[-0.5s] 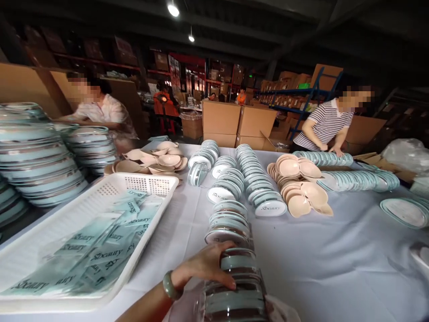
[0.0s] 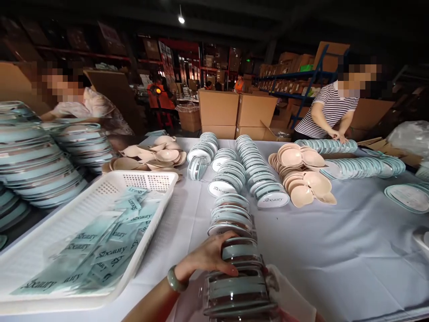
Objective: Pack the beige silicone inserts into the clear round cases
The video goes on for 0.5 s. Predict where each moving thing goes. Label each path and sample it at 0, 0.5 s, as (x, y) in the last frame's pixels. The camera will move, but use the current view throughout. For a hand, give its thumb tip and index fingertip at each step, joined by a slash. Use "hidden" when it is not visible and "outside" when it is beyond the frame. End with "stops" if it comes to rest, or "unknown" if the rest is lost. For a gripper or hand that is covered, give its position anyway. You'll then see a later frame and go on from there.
left hand: (239, 277)/(243, 244) (236, 268)/(238, 236)

